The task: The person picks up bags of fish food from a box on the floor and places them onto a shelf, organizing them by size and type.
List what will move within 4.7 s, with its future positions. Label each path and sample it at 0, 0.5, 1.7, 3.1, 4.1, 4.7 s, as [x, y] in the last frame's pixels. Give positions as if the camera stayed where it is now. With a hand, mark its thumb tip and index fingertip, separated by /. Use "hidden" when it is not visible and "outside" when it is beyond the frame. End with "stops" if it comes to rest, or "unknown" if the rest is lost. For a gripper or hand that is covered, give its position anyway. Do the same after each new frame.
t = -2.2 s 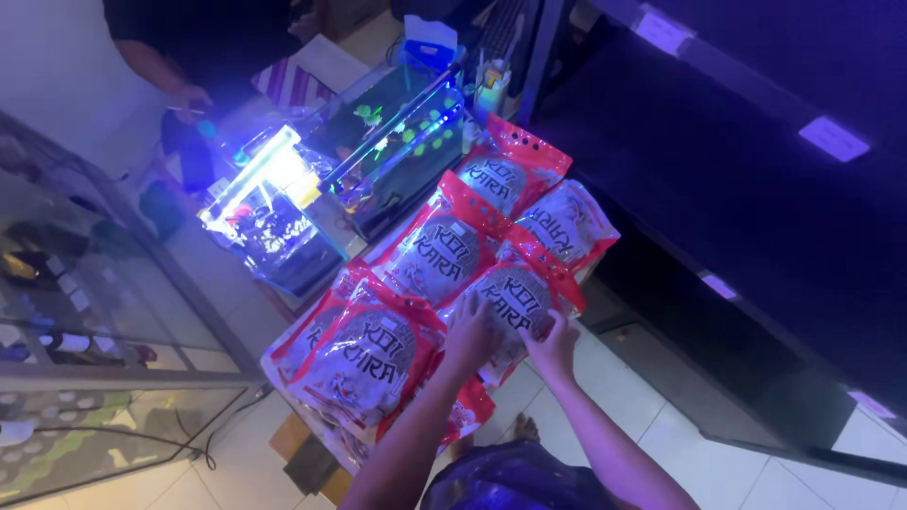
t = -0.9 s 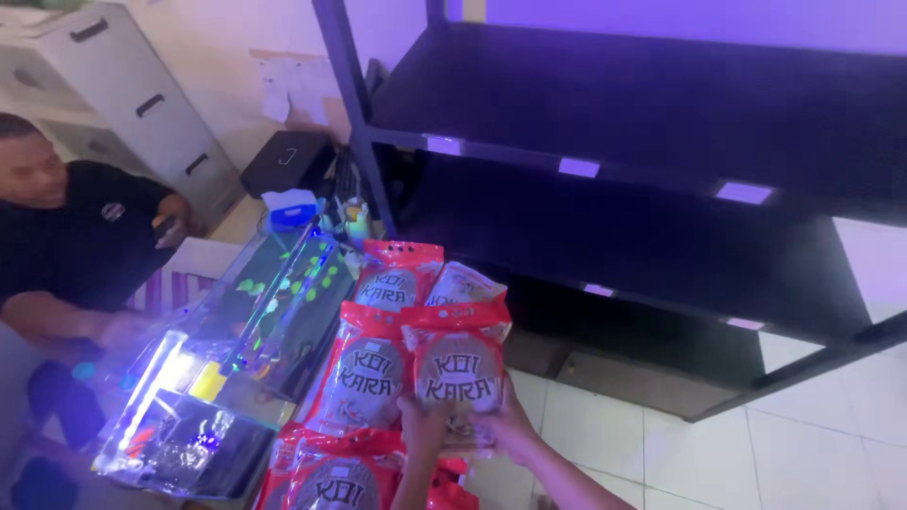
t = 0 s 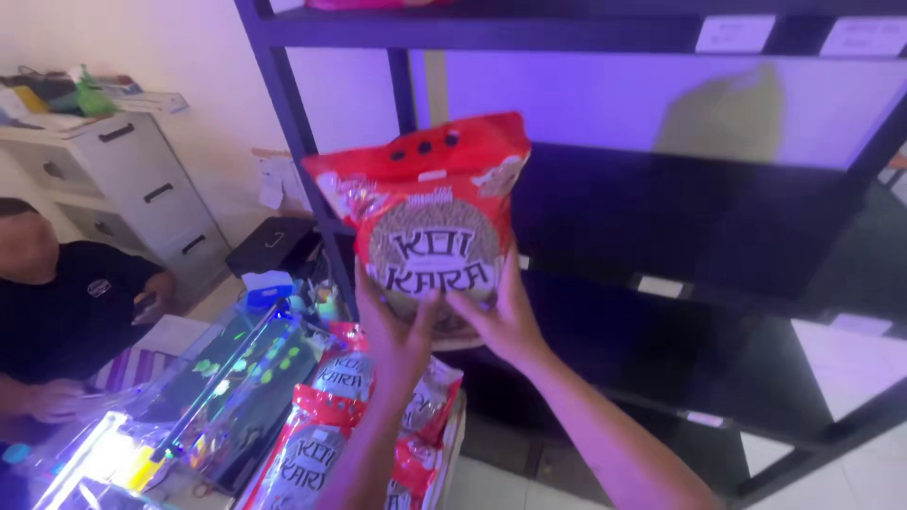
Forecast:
red Koi Kara fish food bag: [431, 244] outside outside outside hidden hidden
left hand: [442, 294]/[359, 258] [483, 75]/[381, 1] outside [453, 46]/outside outside/[233, 498] outside
right hand: [436, 298]/[495, 220] [492, 54]/outside outside [463, 41]/outside [281, 488]/[290, 468] outside

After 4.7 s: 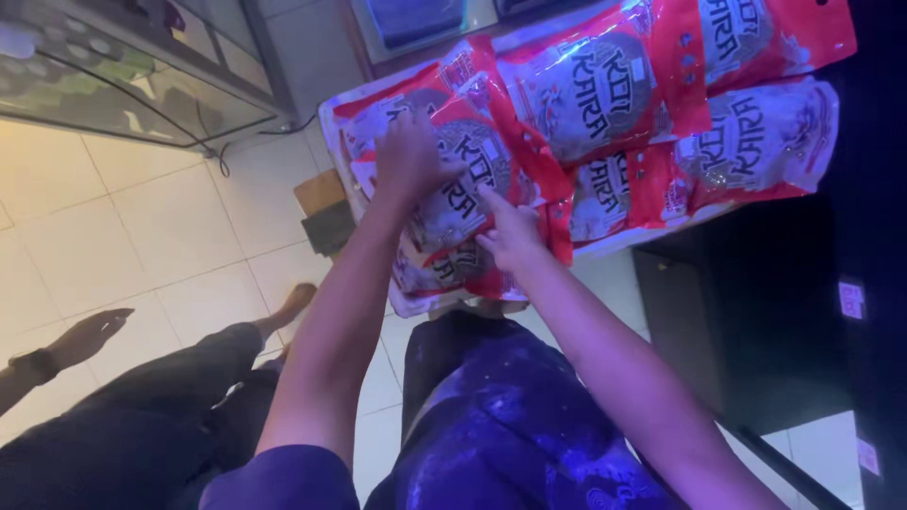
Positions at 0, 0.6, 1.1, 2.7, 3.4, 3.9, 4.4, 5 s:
red Koi Kara fish food bag: [462, 173] [469, 149] [481, 166] hidden hidden hidden hidden hidden
left hand: [467, 169]/[425, 124] [464, 167]/[422, 142] [478, 173]/[414, 161] unknown
right hand: [475, 171]/[525, 198] [475, 153]/[506, 150] [484, 162]/[514, 148] unknown

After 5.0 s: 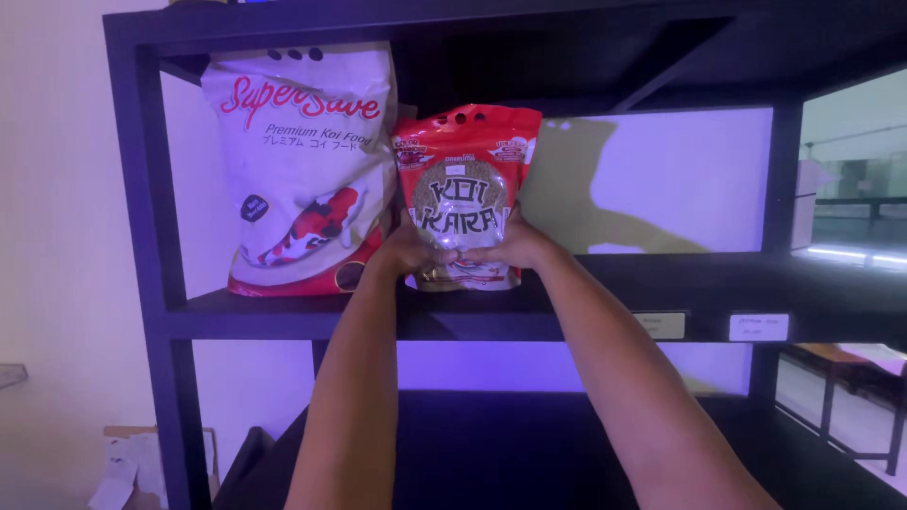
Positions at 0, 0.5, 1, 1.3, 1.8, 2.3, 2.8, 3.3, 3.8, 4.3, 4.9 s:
red Koi Kara fish food bag: outside outside outside outside outside outside outside outside outside outside [481, 252]
left hand: [460, 257]/[422, 217] [460, 256]/[417, 224] [464, 232]/[422, 193] [394, 297]/[358, 258] outside outside outside outside outside outside [533, 375]/[345, 250]
right hand: [460, 255]/[503, 204] [459, 253]/[504, 204] [475, 208]/[515, 183] [386, 297]/[400, 262] outside outside outside outside outside outside [510, 315]/[547, 281]

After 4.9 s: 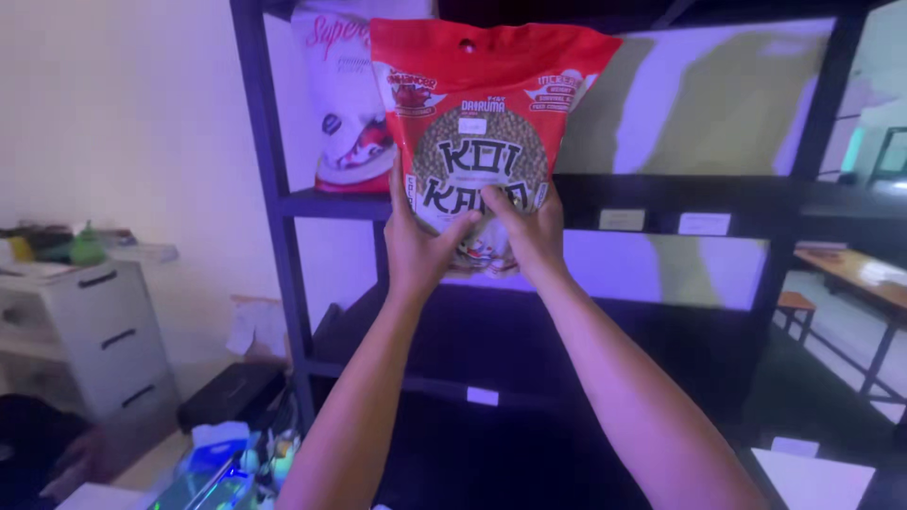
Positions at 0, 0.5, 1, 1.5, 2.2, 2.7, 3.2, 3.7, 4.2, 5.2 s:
red Koi Kara fish food bag: [476, 156] [498, 88] [484, 111] [491, 109] [494, 112] [499, 113] [490, 116] [493, 188] hidden hidden
left hand: [483, 215]/[392, 147] [501, 127]/[430, 73] [484, 135]/[429, 99] [496, 179]/[439, 102] [498, 176]/[451, 109] [501, 172]/[458, 120] [475, 149]/[453, 133] [398, 214]/[379, 191] [248, 464]/[238, 433] outside
right hand: [480, 188]/[510, 172] [494, 110]/[527, 99] [486, 125]/[507, 115] [485, 165]/[514, 127] [486, 161]/[519, 124] [492, 160]/[530, 127] [511, 115]/[540, 103] [438, 211]/[429, 197] [307, 437]/[300, 430] outside

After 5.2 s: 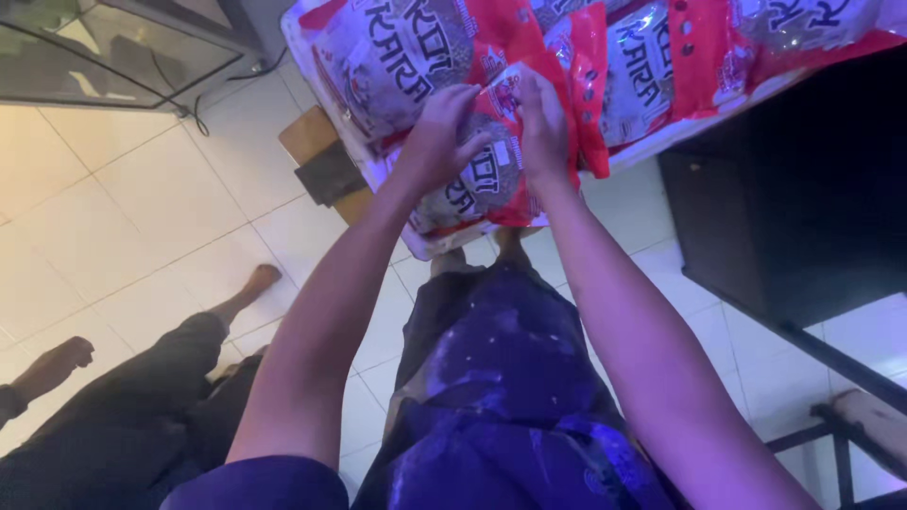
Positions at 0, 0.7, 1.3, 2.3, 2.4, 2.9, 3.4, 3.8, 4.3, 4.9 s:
red Koi Kara fish food bag: [482, 167] [491, 169] [492, 90] [540, 123] [549, 119] [567, 125] [576, 114] [570, 119] [830, 74] hidden
left hand: [492, 138]/[479, 86] [490, 139]/[466, 123] [479, 115]/[436, 124] [514, 130]/[478, 143] [533, 145]/[470, 125] [546, 166]/[466, 115] [552, 178]/[509, 119] [536, 125]/[479, 121] [660, 81]/[611, 33] unknown
right hand: [529, 78]/[521, 70] [501, 212]/[513, 245] [491, 131]/[532, 108] [527, 151]/[551, 122] [540, 158]/[557, 123] [565, 172]/[571, 150] [565, 168]/[582, 137] [587, 129]/[587, 131] [830, 87]/[785, 78] outside

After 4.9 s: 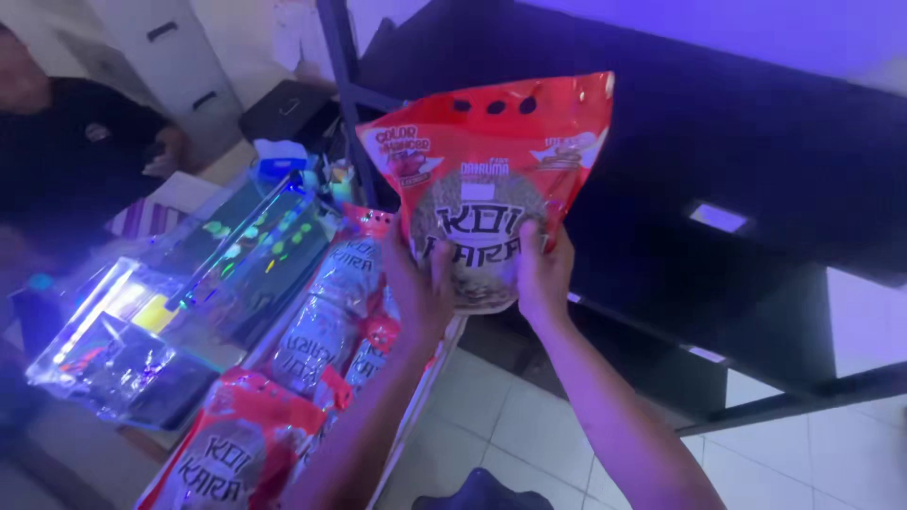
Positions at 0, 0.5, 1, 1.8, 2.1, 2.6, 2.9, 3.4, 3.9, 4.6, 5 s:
red Koi Kara fish food bag: [479, 210] [596, 17] outside outside outside outside outside outside outside outside outside
left hand: [445, 247]/[400, 216] [532, 75]/[482, 22] outside outside outside outside outside outside outside outside outside
right hand: [531, 218]/[528, 219] [668, 48]/[656, 54] outside outside outside outside outside outside outside outside outside

